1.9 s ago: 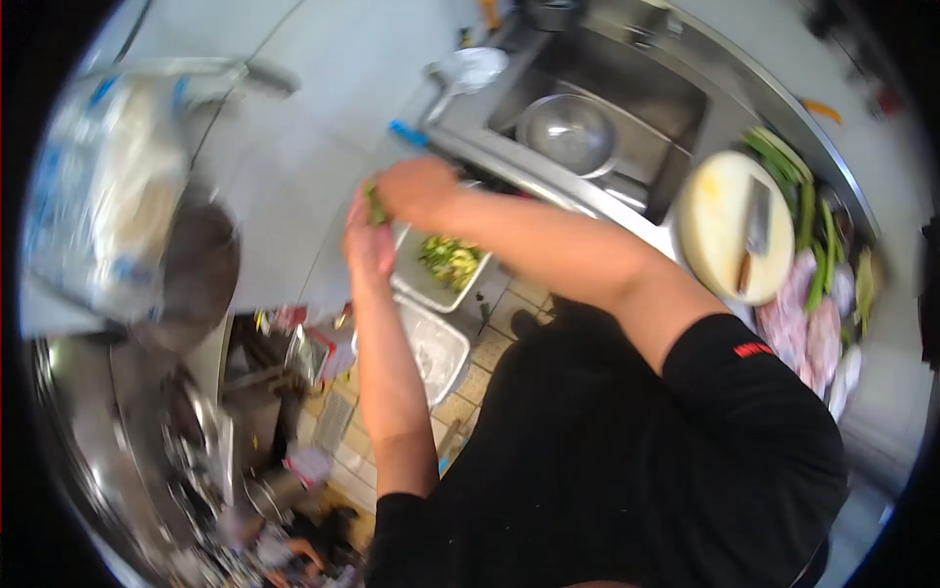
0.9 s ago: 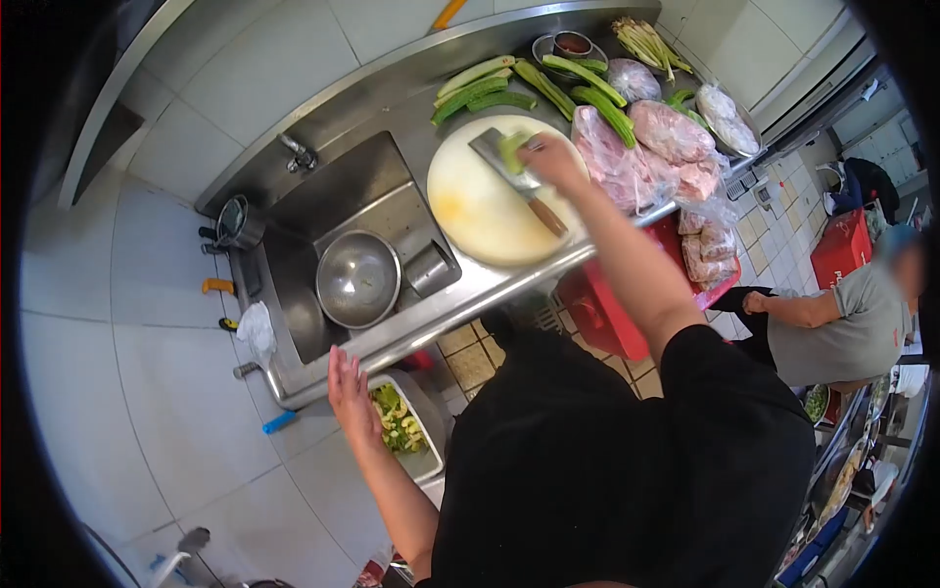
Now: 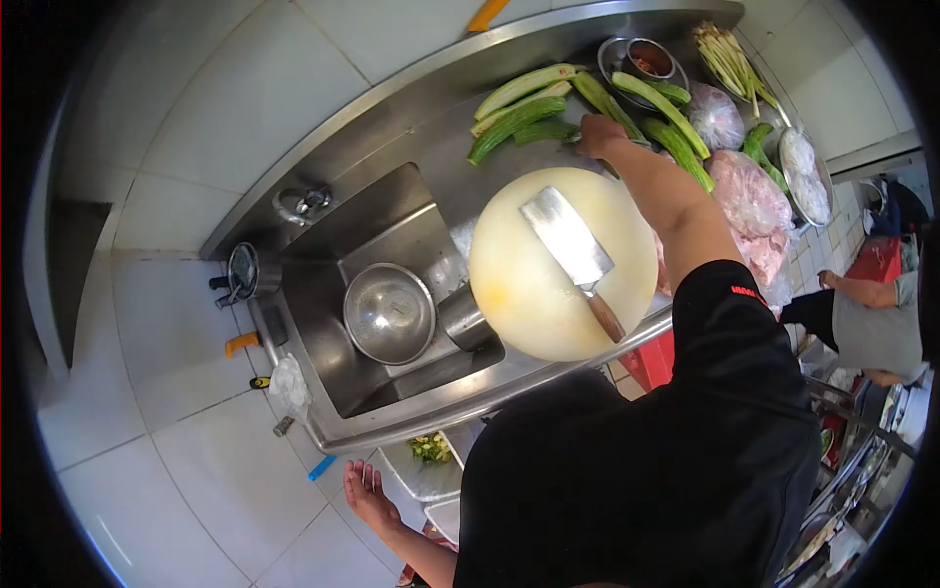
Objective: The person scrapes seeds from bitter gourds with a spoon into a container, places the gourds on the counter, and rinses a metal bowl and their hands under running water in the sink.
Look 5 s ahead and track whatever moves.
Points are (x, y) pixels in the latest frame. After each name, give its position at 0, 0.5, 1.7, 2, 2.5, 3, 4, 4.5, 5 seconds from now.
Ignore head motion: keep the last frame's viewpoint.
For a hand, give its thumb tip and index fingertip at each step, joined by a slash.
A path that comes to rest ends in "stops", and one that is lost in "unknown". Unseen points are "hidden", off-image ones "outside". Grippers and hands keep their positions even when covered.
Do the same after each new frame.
metal spoon: (574, 137) (650, 107) (353, 587) (356, 584) (338, 579) (349, 575) (361, 559) (386, 578) (360, 539)
bitter gourd half: (546, 132) (590, 151) (391, 585) (395, 584) (378, 581) (384, 581) (350, 571) (360, 561) (365, 561)
left hand: (351, 474)/(350, 462) (337, 442)/(330, 419) outside/(361, 581) outside/(361, 577) (356, 585)/(354, 567) (354, 584)/(356, 566) (364, 585)/(360, 573) (367, 572)/(359, 561) (373, 576)/(366, 560)
right hand: (584, 146)/(591, 132) (646, 129)/(651, 134) (355, 581)/(344, 581) (354, 573)/(348, 578) (337, 571)/(335, 570) (352, 570)/(355, 571) (374, 578)/(373, 576) (382, 572)/(381, 571) (365, 542)/(368, 533)

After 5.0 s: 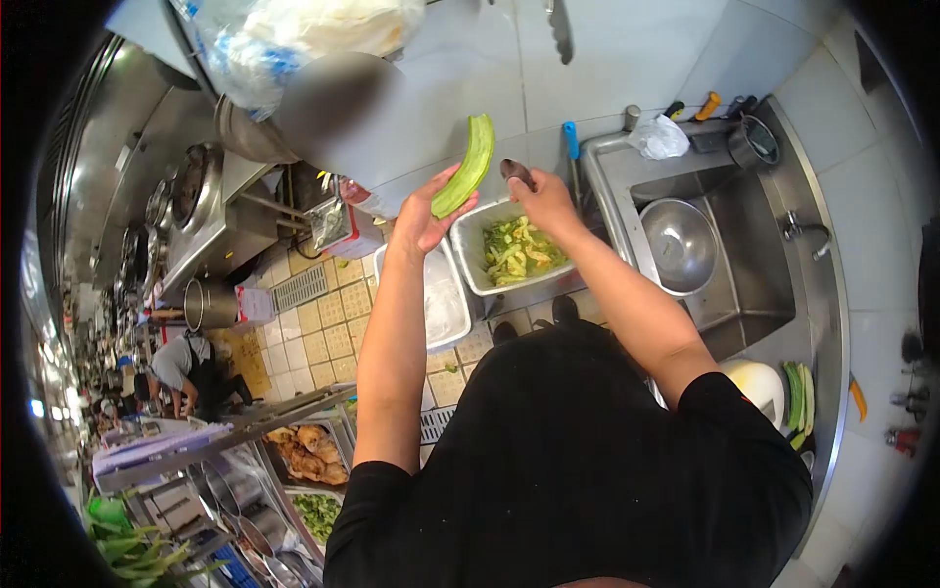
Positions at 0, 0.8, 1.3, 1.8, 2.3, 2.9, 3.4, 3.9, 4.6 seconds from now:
metal spoon: (515, 173) (717, 295) (788, 492) (808, 447) (826, 388) (635, 266) (451, 189) (437, 178) (578, 181)
bitter gourd half: (470, 168) (685, 287) (777, 482) (782, 485) (782, 485) (782, 485) hidden hidden hidden
bitter gourd half: (795, 397) (795, 397) (795, 397) (797, 381) (824, 374) (558, 254) (423, 251) (418, 256) (453, 217)
left hand: (446, 175)/(465, 168) (623, 263)/(632, 253) (583, 202)/(583, 201) (605, 214)/(594, 209) (631, 227)/(624, 225) (550, 186)/(585, 199) (428, 225)/(422, 174) (425, 185)/(440, 162) (450, 130)/(470, 120)
right hand: (515, 182)/(520, 186) (700, 300)/(698, 304) (784, 492)/(784, 497) (794, 397)/(803, 392) (820, 395)/(830, 384) (655, 286)/(639, 257) (488, 196)/(479, 178) (465, 191)/(463, 178) (489, 187)/(486, 177)

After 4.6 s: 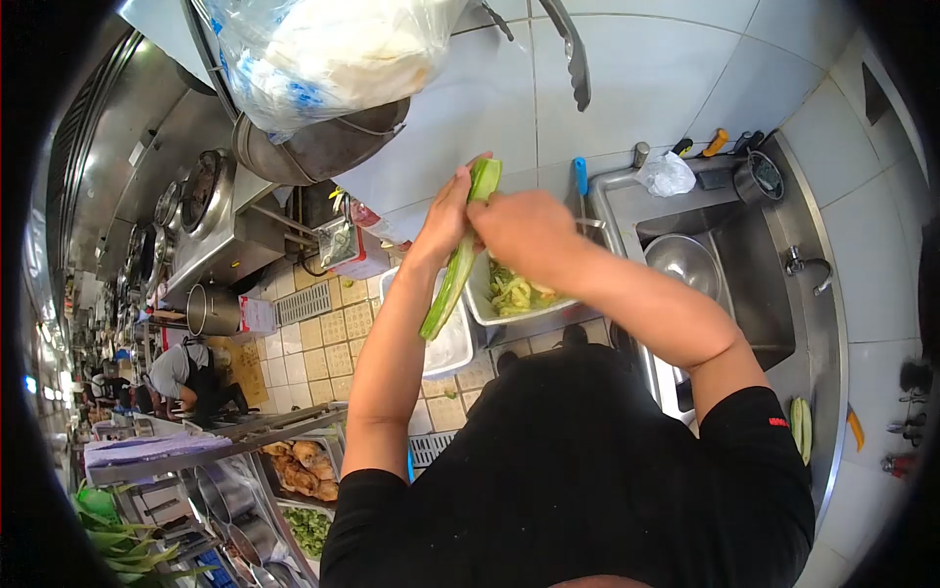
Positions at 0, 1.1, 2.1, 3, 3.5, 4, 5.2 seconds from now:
metal spoon: (586, 222) (582, 221) (498, 218) (490, 239) hidden hidden hidden
bitter gourd half: (463, 250) (494, 190) (508, 180) (525, 192) (546, 221) (772, 428) hidden
left hand: (464, 165)/(484, 155) (488, 250)/(491, 187) (478, 203)/(496, 210) (500, 205)/(506, 212) (520, 229)/(538, 233) (520, 267)/(530, 266) (507, 312)/(502, 304)
right hand: (499, 224)/(497, 213) (508, 237)/(502, 231) (508, 219)/(509, 213) (508, 240)/(504, 238) (551, 230)/(547, 232) (767, 430)/(773, 431) (786, 404)/(799, 389)

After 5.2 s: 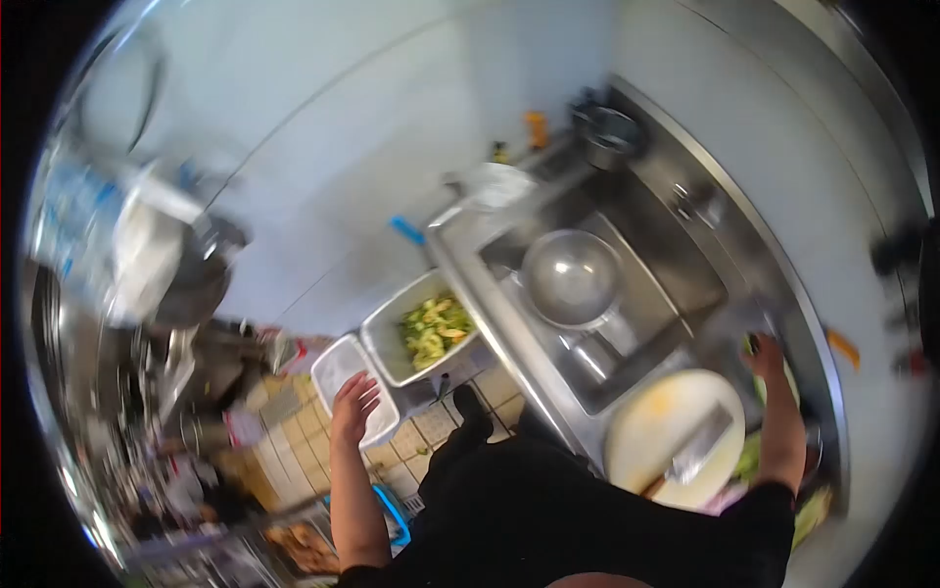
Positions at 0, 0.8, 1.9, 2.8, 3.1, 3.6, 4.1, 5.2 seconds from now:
metal spoon: hidden (315, 354) (212, 349) (243, 329) (253, 323) (264, 323) (328, 276) (290, 310)
bitter gourd half: (758, 362) (285, 386) (197, 411) (256, 398) (252, 392) (258, 388) (251, 352) (265, 322)
left hand: (364, 381)/(366, 373) (318, 403)/(283, 342) (212, 387)/(212, 358) (251, 339)/(271, 333) (246, 341)/(266, 327) (244, 329)/(276, 316) (291, 357)/(276, 320) (273, 321)/(293, 319)
right hand: (744, 356)/(755, 334) (306, 380)/(304, 344) (232, 340)/(212, 333) (278, 359)/(272, 355) (263, 317)/(263, 312) (271, 324)/(265, 319) (290, 312)/(287, 306) (301, 307)/(300, 303)

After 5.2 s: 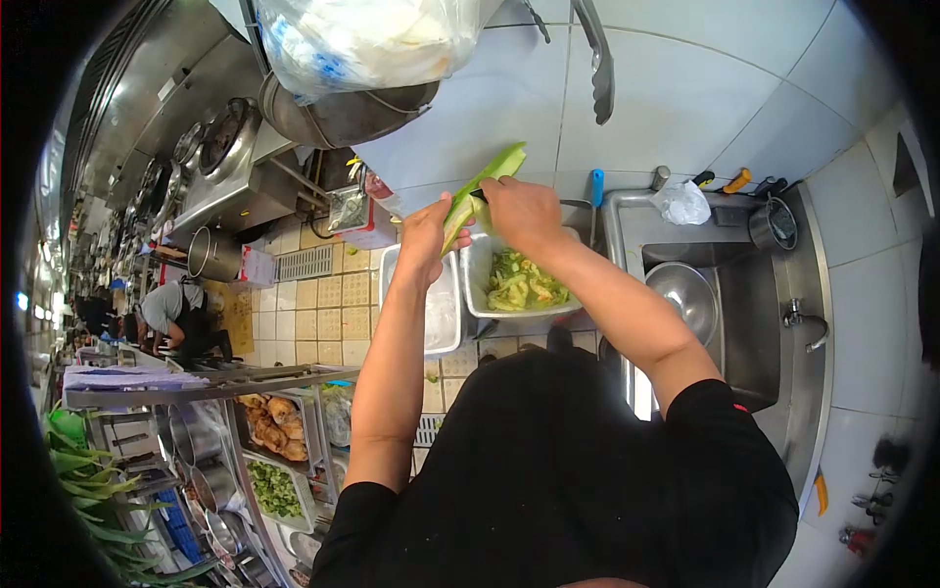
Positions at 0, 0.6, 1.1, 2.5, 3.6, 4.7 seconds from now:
metal spoon: (480, 194) (466, 232) (550, 211) (773, 490) (706, 342) (524, 210)
bitter gourd half: (473, 196) (498, 197) (500, 190) hidden hidden hidden
bitter gourd half: hidden hidden (774, 470) (791, 473) (648, 318) (478, 235)
left hand: (450, 194)/(472, 204) (472, 188)/(480, 199) (478, 181)/(493, 196) (477, 229)/(484, 232) (654, 262)/(665, 280) (484, 233)/(495, 201)
right hand: (499, 199)/(496, 194) (481, 234)/(480, 235) (547, 213)/(559, 206) (768, 492)/(772, 493) (636, 368)/(631, 334) (550, 223)/(544, 199)

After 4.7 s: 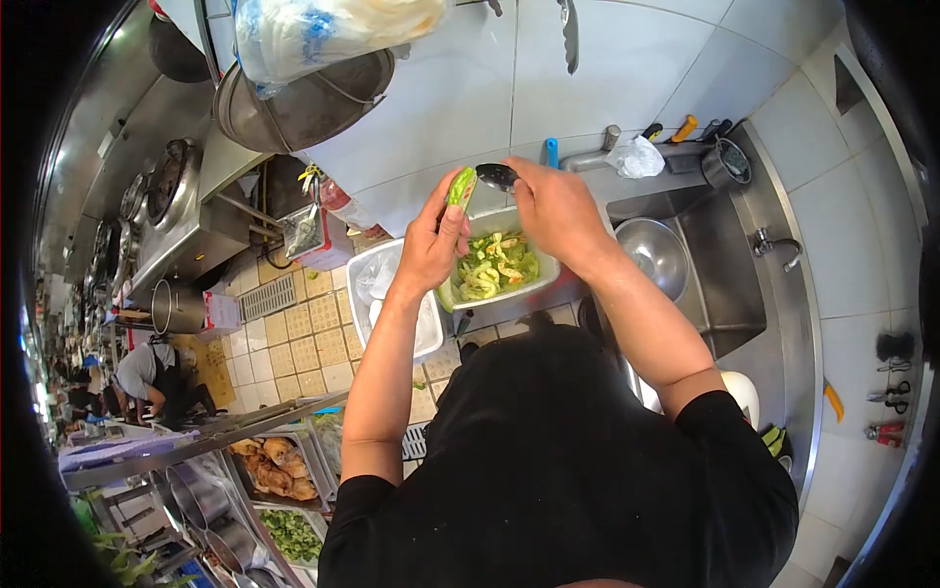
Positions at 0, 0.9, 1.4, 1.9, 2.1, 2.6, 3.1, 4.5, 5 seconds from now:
metal spoon: (498, 176) (476, 143) (448, 158) (475, 183) (448, 218) (465, 180) (461, 201) (546, 188) (557, 189)
bitter gourd half: (458, 206) (443, 220) (437, 241) (440, 205) (444, 212) (437, 208) (457, 193) (473, 177) (481, 145)
left hand: (462, 206)/(464, 175) (437, 149)/(464, 154) (422, 158)/(455, 167) (450, 221)/(438, 196) (446, 217)/(439, 200) (431, 209)/(438, 204) (442, 197)/(449, 202) (453, 172)/(463, 181) (423, 175)/(455, 176)
right hand: (526, 184)/(515, 163) (506, 152)/(491, 142) (461, 167)/(450, 163) (481, 177)/(474, 169) (462, 210)/(457, 207) (465, 173)/(463, 179) (470, 190)/(465, 183) (533, 194)/(540, 197) (542, 198)/(547, 194)

